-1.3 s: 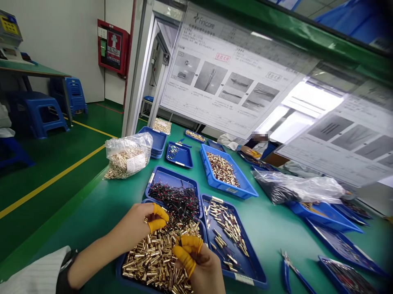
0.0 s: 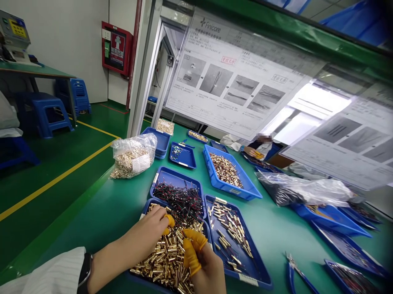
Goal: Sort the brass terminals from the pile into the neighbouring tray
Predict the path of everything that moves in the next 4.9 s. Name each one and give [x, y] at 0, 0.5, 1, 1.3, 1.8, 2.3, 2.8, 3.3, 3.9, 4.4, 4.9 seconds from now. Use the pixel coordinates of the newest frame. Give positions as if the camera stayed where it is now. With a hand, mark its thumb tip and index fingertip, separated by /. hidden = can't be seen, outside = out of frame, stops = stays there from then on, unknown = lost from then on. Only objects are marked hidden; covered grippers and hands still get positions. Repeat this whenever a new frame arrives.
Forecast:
brass terminal: hidden [177, 233] [181, 240] [176, 243] [177, 239] hidden hidden hidden hidden hidden hidden
left hand: [148, 232]/[167, 236] [167, 229]/[178, 236] [160, 238]/[178, 244] [172, 237]/[181, 247] [172, 235]/[173, 243] [174, 238]/[180, 238] [160, 220]/[168, 224] [179, 236]/[182, 236] [181, 238]/[181, 243] [150, 237]/[164, 245] [176, 225]/[176, 225]
right hand: [184, 241]/[181, 233] [182, 243]/[178, 241] [182, 242]/[179, 240] [182, 243]/[182, 249] [182, 244]/[183, 253] unknown

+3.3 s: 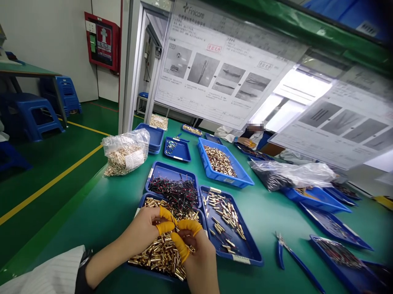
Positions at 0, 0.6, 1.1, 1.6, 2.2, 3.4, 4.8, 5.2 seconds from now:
brass terminal: hidden hidden hidden [171, 220] [175, 235] hidden hidden hidden
thin black wire piece: hidden hidden hidden hidden hidden hidden [175, 230] [184, 225]
left hand: [174, 226]/[177, 226] [175, 227]/[176, 232] [147, 230]/[161, 236] [170, 216]/[171, 216] [172, 236]/[177, 232] [162, 213]/[171, 207] [166, 226]/[169, 233] [146, 220]/[158, 222]
right hand: [173, 232]/[175, 229] [177, 231]/[177, 238] [182, 228]/[182, 230] [176, 233]/[172, 236] [179, 231]/[178, 230] [215, 220]/[226, 218] [169, 236]/[171, 241] [182, 229]/[182, 225]

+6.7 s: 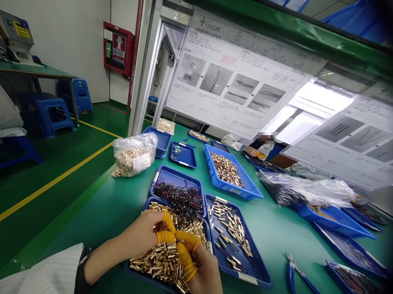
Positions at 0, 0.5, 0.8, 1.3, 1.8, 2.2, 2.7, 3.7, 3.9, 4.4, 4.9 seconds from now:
brass terminal: [174, 237] [179, 246] hidden hidden hidden hidden hidden hidden hidden hidden hidden
thin black wire piece: hidden hidden hidden hidden hidden [188, 234] [182, 240] [187, 235] [184, 234] [180, 235] hidden
brass terminal: hidden hidden hidden hidden hidden hidden hidden hidden [176, 228] [177, 232] [184, 246]
left hand: [175, 236]/[173, 237] [176, 248]/[173, 245] [171, 256]/[168, 260] [168, 231]/[175, 231] [169, 229]/[180, 229] [179, 230]/[183, 233] [176, 238]/[180, 241] [151, 235]/[168, 242] [158, 233]/[175, 230] [165, 231]/[179, 235] [171, 241]/[178, 247]
right hand: [177, 245]/[174, 236] [191, 243]/[176, 233] [170, 257]/[168, 248] [212, 234]/[217, 228] [186, 240]/[186, 233] [192, 238]/[194, 233] [179, 241]/[180, 241] [188, 239]/[183, 241] [185, 242]/[181, 233] [182, 242]/[176, 237] [188, 238]/[182, 240]

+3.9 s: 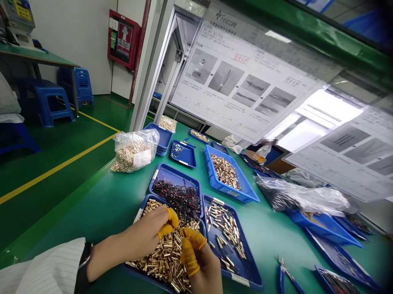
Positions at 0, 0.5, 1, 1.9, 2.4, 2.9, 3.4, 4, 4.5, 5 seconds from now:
brass terminal: [174, 227] [175, 231] [181, 246] hidden hidden hidden hidden hidden hidden hidden
thin black wire piece: hidden hidden hidden hidden hidden [175, 217] [182, 234] [180, 237] [190, 233] [183, 235]
left hand: [155, 230]/[173, 229] [163, 229]/[176, 234] [169, 239]/[176, 246] [158, 220]/[167, 220] [157, 214]/[170, 213] [164, 218]/[174, 217] [177, 229]/[184, 231] [177, 230]/[177, 234] [152, 224]/[161, 229] [156, 220]/[164, 222]
right hand: [182, 241]/[179, 232] [179, 242]/[174, 236] [187, 238]/[180, 239] [234, 232]/[241, 232] [192, 236]/[191, 228] [193, 236]/[192, 234] [180, 240]/[185, 236] [178, 242]/[178, 243] [185, 236]/[183, 243] [182, 237]/[182, 247]

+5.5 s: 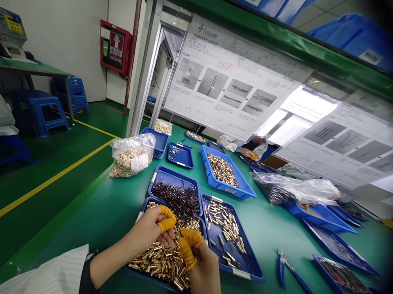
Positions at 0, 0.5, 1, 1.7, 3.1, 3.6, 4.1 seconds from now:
brass terminal: [175, 226] [175, 228] [176, 230] [181, 232] hidden hidden hidden
left hand: [180, 220]/[173, 222] [178, 222]/[172, 225] [175, 228]/[173, 229] [174, 232]/[176, 232] unknown
right hand: [179, 238]/[177, 234] [180, 239]/[176, 234] [178, 239]/[173, 236] [183, 239]/[185, 231] [275, 291]/[280, 282] outside outside

